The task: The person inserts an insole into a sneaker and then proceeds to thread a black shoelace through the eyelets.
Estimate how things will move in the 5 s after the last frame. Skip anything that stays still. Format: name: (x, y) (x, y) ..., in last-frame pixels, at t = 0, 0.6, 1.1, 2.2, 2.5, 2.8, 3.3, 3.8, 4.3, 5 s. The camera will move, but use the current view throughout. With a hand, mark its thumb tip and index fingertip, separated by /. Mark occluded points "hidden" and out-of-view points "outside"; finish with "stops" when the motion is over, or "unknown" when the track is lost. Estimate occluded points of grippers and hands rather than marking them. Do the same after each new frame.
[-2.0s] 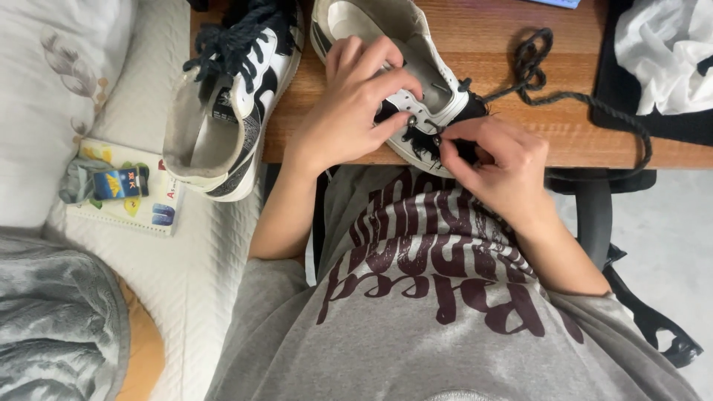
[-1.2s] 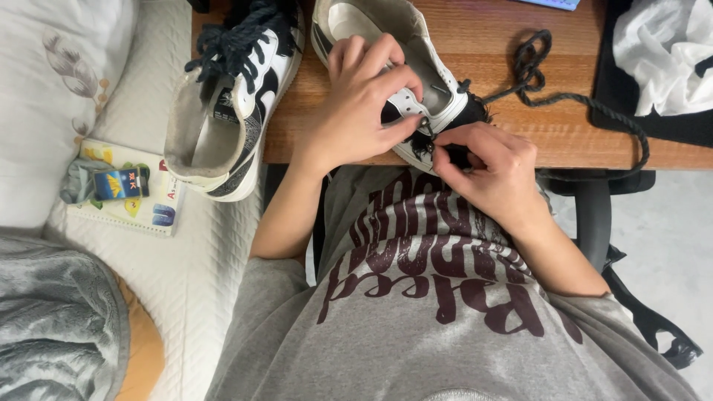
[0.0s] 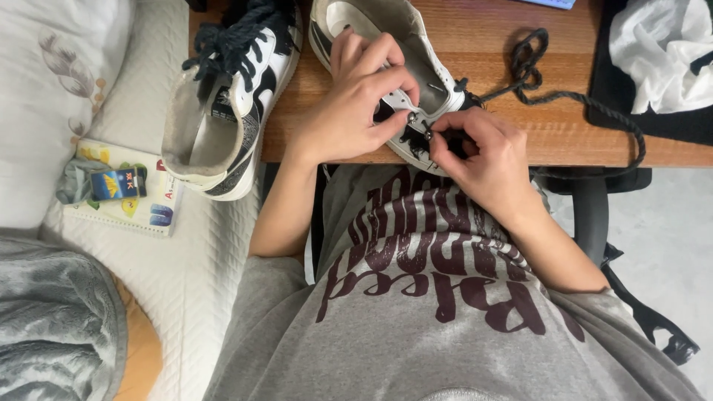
black and white sneaker: (412, 81) (413, 82) (408, 73) (410, 83) (416, 96) (415, 96) (420, 99) (422, 95) (419, 94) (424, 82)
black shoelace: (544, 97) (543, 97) (549, 96) (466, 133) (461, 143) (464, 145) (462, 147) (462, 154) (578, 97) (572, 96)
left hand: (412, 113)/(411, 103) (414, 132)/(409, 109) (416, 139)/(414, 95) (412, 145)/(400, 104) (418, 148)/(409, 110) (414, 145)/(404, 109) (416, 149)/(401, 118) (430, 107)/(424, 102) (423, 91)/(418, 92) (436, 86)/(436, 74)
right hand: (435, 132)/(438, 128) (424, 138)/(431, 108) (427, 134)/(431, 107) (432, 122)/(429, 116) (436, 101)/(424, 107) (434, 126)/(418, 119) (442, 101)/(425, 101) (448, 97)/(441, 69) (439, 109)/(448, 98) (443, 61)/(444, 54)

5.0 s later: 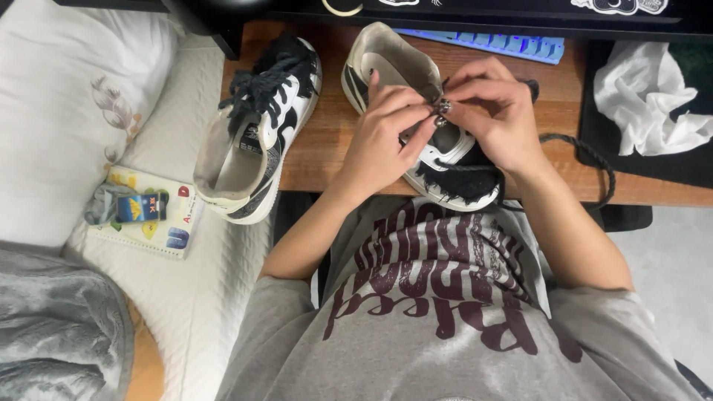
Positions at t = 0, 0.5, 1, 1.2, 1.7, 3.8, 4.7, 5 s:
black shoelace: (557, 137) (559, 136) (559, 135) (560, 134) (544, 135) (517, 97) (535, 97) (540, 98)
left hand: (437, 125)/(437, 115) (440, 122)/(441, 98) (445, 123)/(451, 107) (447, 125)/(453, 110) (441, 112)/(434, 108) (417, 98)/(410, 103) (419, 98)/(415, 102) (396, 83)/(395, 86)
right hand: (443, 105)/(444, 99) (458, 116)/(465, 83) (458, 123)/(485, 112) (458, 121)/(486, 115) (421, 172)/(461, 93) unknown

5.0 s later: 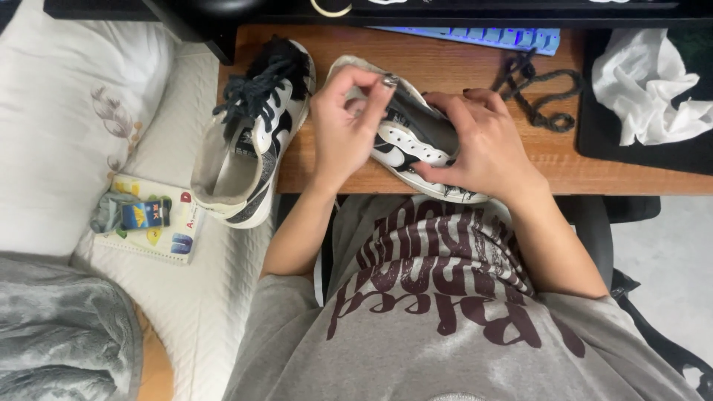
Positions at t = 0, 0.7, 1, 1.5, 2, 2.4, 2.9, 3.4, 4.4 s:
black and white sneaker: (412, 134) (416, 139) (416, 139) (416, 139) (423, 140) (417, 133) (401, 140) (387, 140) (410, 155)
black shoelace: (535, 91) (538, 93) (544, 96) (536, 96) (529, 93) (529, 93) (376, 105) (355, 106) (410, 89)
left hand: (388, 81)/(387, 85) (415, 112)/(410, 101) (440, 141)/(432, 81) (434, 119)/(431, 121) (426, 107)/(439, 107) (399, 89)/(415, 90) (285, 69)/(296, 60) (296, 83)/(314, 73) (426, 134)/(420, 133)
right hand: (411, 163)/(430, 99) (428, 126)/(421, 124) (452, 94)/(448, 102) (434, 102)/(431, 98) (409, 171)/(441, 87) (412, 168)/(443, 106) (406, 175)/(430, 115) (394, 159)/(397, 110) (426, 95)/(414, 116)

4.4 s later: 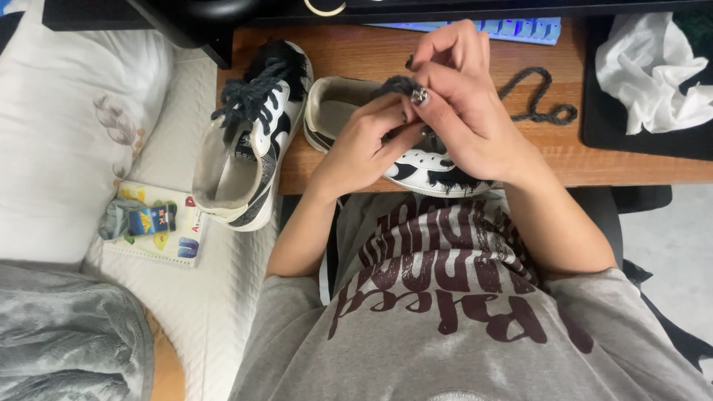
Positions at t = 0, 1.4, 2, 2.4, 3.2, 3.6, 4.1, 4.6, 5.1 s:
black and white sneaker: (407, 154) (391, 142) (402, 149) (402, 149) (396, 143) (384, 147) (383, 152) (397, 146) (427, 159)
black shoelace: (403, 87) (358, 91) (363, 83) (394, 94) (379, 88) (316, 91) (335, 91) (345, 89) (387, 96)
left hand: (422, 131)/(415, 130) (315, 66)/(326, 54) (339, 71)/(347, 49) (421, 116)/(437, 82) (367, 74)/(379, 71) (278, 71)/(293, 62) (291, 66)/(310, 49) (334, 81)/(352, 75) (411, 117)/(416, 92)
right hand: (417, 93)/(407, 115) (404, 164)/(414, 104) (401, 123)/(404, 117) (421, 119)/(422, 107) (411, 166)/(425, 110) (419, 155)/(427, 123) (396, 181)/(415, 119) (427, 160)/(427, 106) (447, 102)/(439, 126)

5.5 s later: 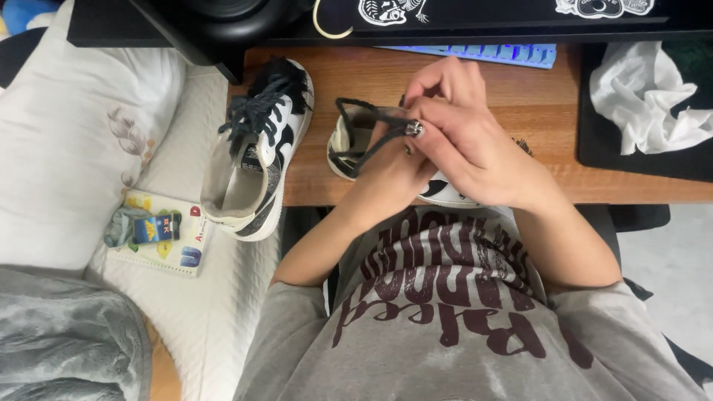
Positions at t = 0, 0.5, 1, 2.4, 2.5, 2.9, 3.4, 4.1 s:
black and white sneaker: (429, 178) (429, 178) (433, 163) (428, 163) (428, 164) (428, 174) stops
black shoelace: (384, 120) (396, 117) (401, 116) (400, 115) (400, 115) (398, 114) (400, 102) (401, 116)
left hand: (448, 152)/(437, 164) (442, 147)/(449, 134) (428, 127)/(429, 134) (390, 107)/(401, 103) (391, 107)/(402, 104) (394, 107)/(404, 102) (443, 151)/(447, 126) (444, 145)/(453, 134)
right hand: (417, 126)/(410, 141) (439, 183)/(435, 99) (446, 200)/(451, 129) (498, 159)/(504, 147) (502, 153)/(511, 146) (431, 156)/(434, 120) (442, 120)/(445, 119) (446, 191)/(440, 95)

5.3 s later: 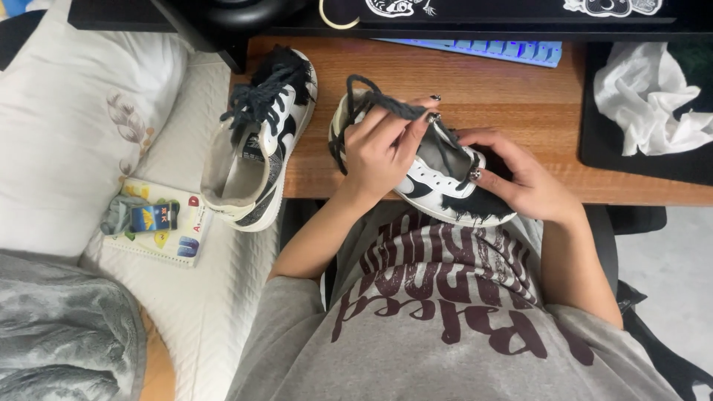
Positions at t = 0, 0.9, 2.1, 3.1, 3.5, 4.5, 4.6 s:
black and white sneaker: (432, 165) (392, 151) (392, 151) (392, 151) (392, 151) (396, 146) (397, 145)
black shoelace: (407, 111) (396, 91) (451, 166) (506, 182) (520, 150) (470, 163) (470, 162)
left hand: (425, 113)/(433, 107) (398, 96)/(412, 95) (284, 182)/(303, 181) (425, 231)/(431, 233) (413, 148)/(427, 140) (407, 155)/(397, 151) (409, 154)/(399, 151)
right hand: (471, 174)/(460, 140) (423, 160)/(430, 153) (540, 100)/(566, 54) (593, 87)/(544, 75) (515, 123)/(468, 137) (424, 151)/(433, 146) (420, 151)/(429, 146)

